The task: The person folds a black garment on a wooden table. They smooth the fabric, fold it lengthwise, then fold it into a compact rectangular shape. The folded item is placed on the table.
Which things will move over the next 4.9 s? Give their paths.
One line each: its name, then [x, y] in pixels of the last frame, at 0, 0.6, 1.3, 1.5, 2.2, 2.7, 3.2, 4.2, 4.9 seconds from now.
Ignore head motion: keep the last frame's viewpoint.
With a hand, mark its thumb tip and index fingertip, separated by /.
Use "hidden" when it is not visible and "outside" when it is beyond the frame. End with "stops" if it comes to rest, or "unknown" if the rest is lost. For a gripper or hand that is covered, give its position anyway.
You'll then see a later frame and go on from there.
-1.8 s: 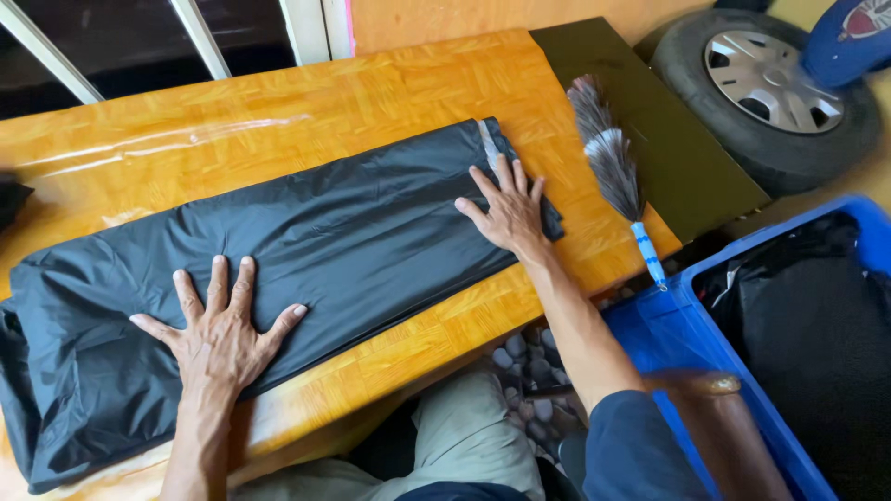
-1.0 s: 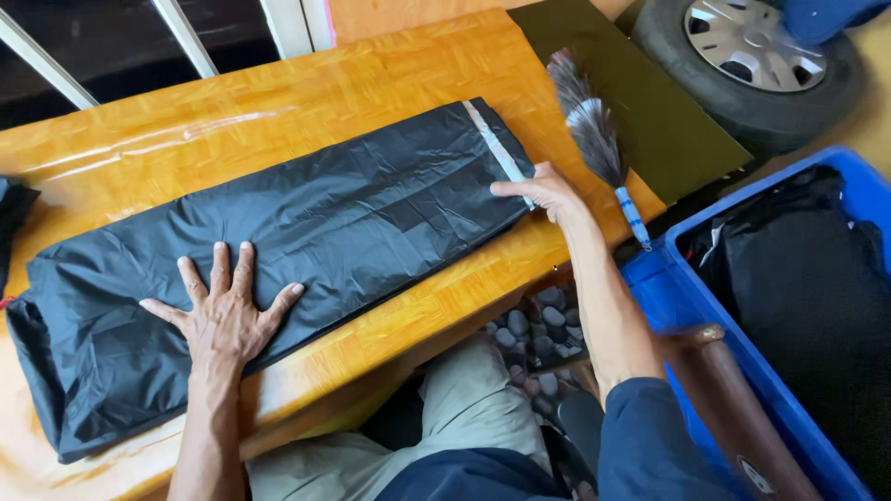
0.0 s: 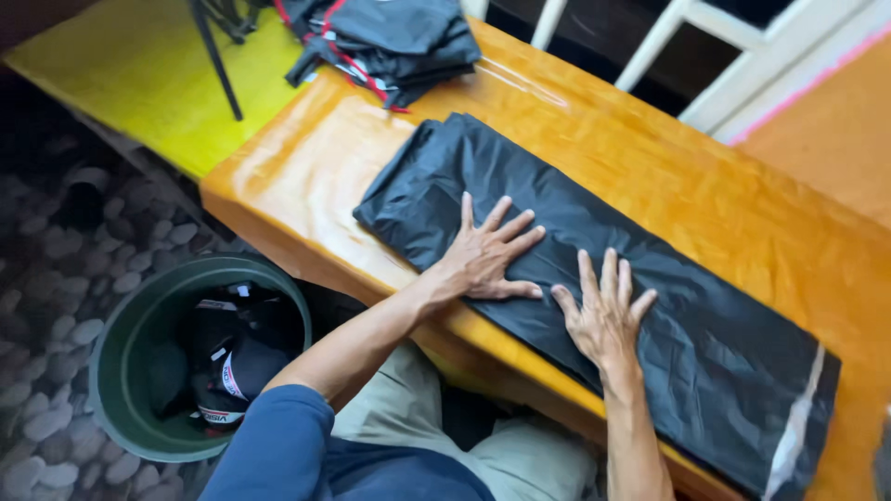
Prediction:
black garment with reflective stripe: [585, 278] [586, 282] [574, 266] [566, 263] [560, 258] [563, 269] [578, 281] [578, 282] [592, 289]
left hand: [544, 296]/[545, 233] [497, 209]/[481, 165] [464, 101]/[450, 107] [472, 106]/[464, 108] [472, 105]/[471, 100] [491, 122]/[483, 108] [466, 79]/[463, 80] [573, 305]/[579, 261] [582, 332]/[588, 261]
right hand: [557, 293]/[585, 260] [558, 290]/[587, 260] [558, 293]/[586, 258] [561, 294]/[589, 260] [566, 293]/[594, 258] [561, 291]/[589, 256] [552, 304]/[587, 266] [594, 286]/[626, 254] [761, 327]/[808, 335]

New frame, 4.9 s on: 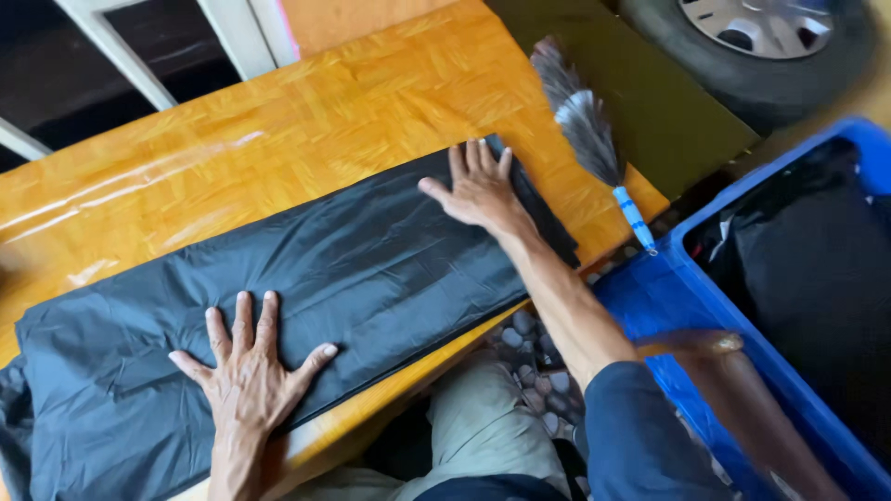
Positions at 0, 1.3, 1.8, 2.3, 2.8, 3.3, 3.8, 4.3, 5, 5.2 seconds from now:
black garment with reflective stripe: [299, 309] [301, 314] [318, 311] [314, 298] [320, 297] [316, 304] [310, 303] [320, 301] [297, 316] [306, 312]
left hand: [332, 348]/[270, 295] [330, 352]/[262, 301] [330, 356]/[261, 296] [162, 362]/[100, 358] [81, 411]/outside [300, 328]/[284, 317] [313, 328]/[295, 308] [321, 333]/[307, 311] [321, 337]/[306, 310] [284, 320]/[285, 303]
right hand: [416, 183]/[448, 144] [605, 257]/[600, 247] [230, 288]/[228, 244] [241, 283]/[237, 244] [237, 287]/[234, 247] [238, 282]/[233, 242] [255, 248]/[254, 207] [297, 247]/[294, 210] [533, 205]/[540, 189] [549, 215]/[560, 195]

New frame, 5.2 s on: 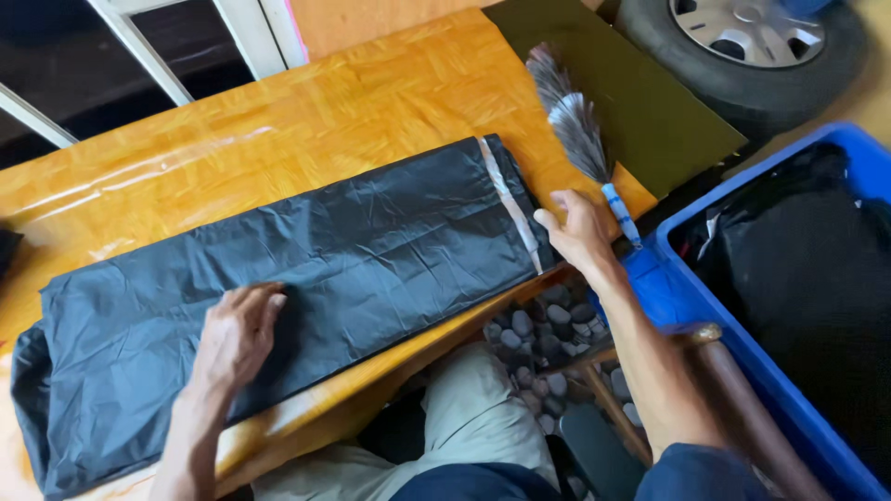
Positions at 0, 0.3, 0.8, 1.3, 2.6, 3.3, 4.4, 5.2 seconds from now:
black garment with reflective stripe: [299, 292] [310, 288] [323, 289] [244, 247] [284, 308] [293, 292] [280, 309] [275, 310]
left hand: [278, 299]/[280, 283] [182, 298]/[165, 232] [169, 290]/[176, 262] [51, 376]/[69, 393] [336, 279]/[301, 244] [458, 235]/[437, 182] stops
right hand: [535, 211]/[546, 192] [424, 200]/[405, 153] [407, 192]/[399, 172] [432, 195]/[428, 192] [478, 204]/[483, 188] [457, 206]/[435, 188] [487, 171]/[476, 162] [446, 151]/[458, 146]

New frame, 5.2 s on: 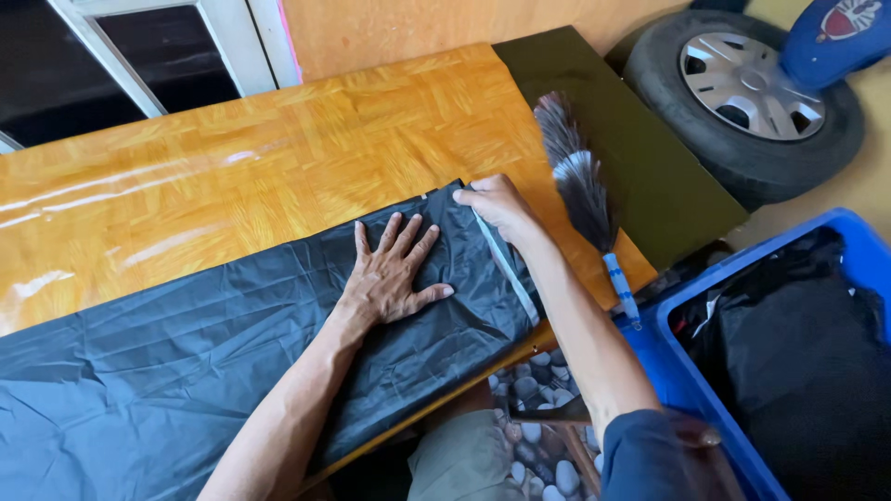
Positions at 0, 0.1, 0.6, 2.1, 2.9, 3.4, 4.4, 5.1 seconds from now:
black garment with reflective stripe: [244, 365] [246, 364] [276, 350] [283, 367] [244, 367] [249, 353] [242, 357] [225, 369]
left hand: [454, 294]/[437, 230] [454, 293]/[437, 230] [455, 298]/[439, 235] [94, 336]/[84, 338] outside outside outside outside
right hand: [450, 198]/[461, 190] [456, 200]/[466, 199] [536, 307]/[536, 324] [399, 250]/[407, 217] [318, 254]/[321, 220] [319, 255]/[322, 220] [315, 255]/[319, 221] [311, 254]/[318, 220]

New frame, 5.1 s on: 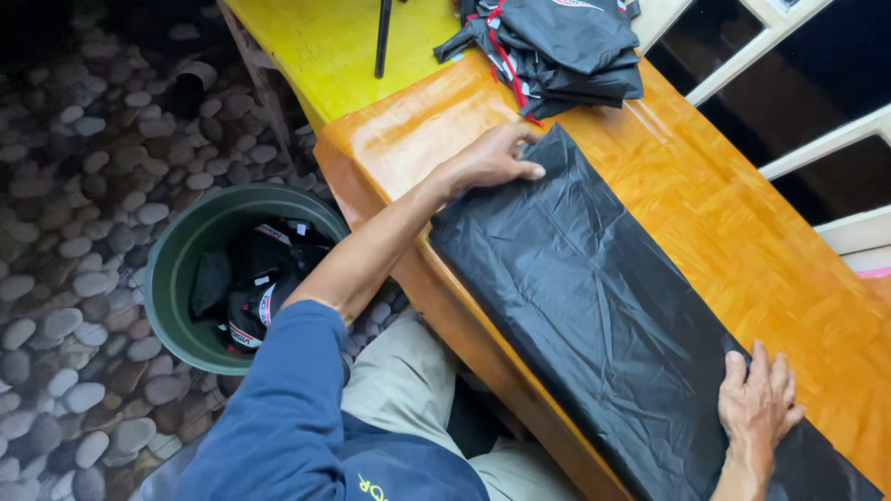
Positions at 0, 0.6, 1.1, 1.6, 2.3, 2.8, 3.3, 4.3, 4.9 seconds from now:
black garment with reflective stripe: [620, 320] [654, 357] [618, 352] [622, 353] [668, 330] [664, 351] [658, 334] [671, 344] [663, 340]
left hand: [539, 172]/[543, 152] [454, 228]/[462, 189] [628, 242]/[644, 227] [621, 244]/[635, 237] [573, 300]/[559, 301] [516, 243]/[515, 242] [635, 346]/[648, 320] [621, 425]/[639, 415] [560, 355]/[586, 357]
right hand: [735, 355]/[759, 346] [749, 368]/[774, 361] [742, 357]/[759, 348] [749, 395]/[758, 377] [725, 478]/[715, 480] outside/[699, 483] outside/[714, 479] outside outside

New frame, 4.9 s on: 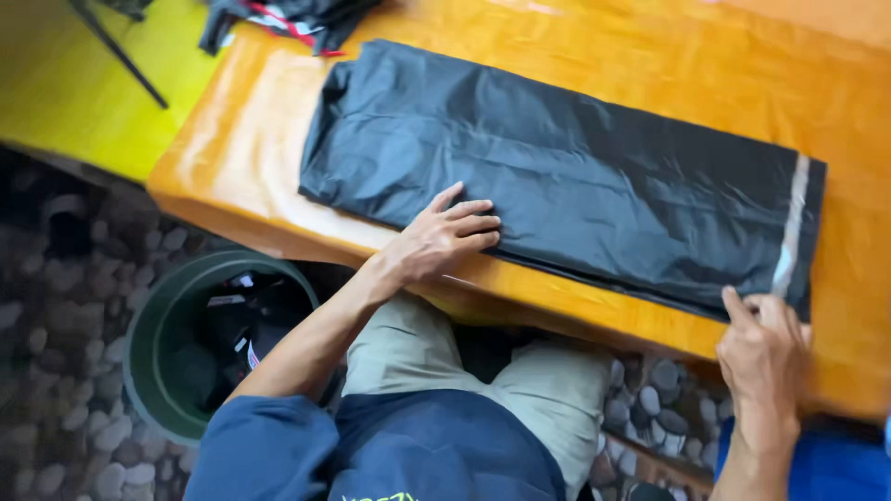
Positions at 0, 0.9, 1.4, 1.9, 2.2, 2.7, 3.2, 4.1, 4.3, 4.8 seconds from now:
black garment with reflective stripe: [557, 181] [542, 182] [552, 177] [556, 182] [555, 179] [560, 167] [552, 167] [546, 167] [552, 167] [557, 166]
left hand: [472, 249]/[495, 238] [306, 164]/[309, 179] [322, 158]/[321, 166] [321, 176]/[304, 166] [328, 82]/[310, 77] [347, 34]/[341, 63] [398, 58]/[385, 26] [518, 184]/[528, 157] [512, 215]/[519, 177] [446, 225]/[475, 209]
right hand: [734, 329]/[724, 296] [582, 264]/[588, 223] [579, 262]/[587, 222] [580, 260]/[587, 219] [580, 260]/[586, 219] [582, 256]/[589, 216] [583, 258]/[590, 215] [584, 257]/[592, 218] [572, 269]/[596, 219] [578, 271]/[577, 246]

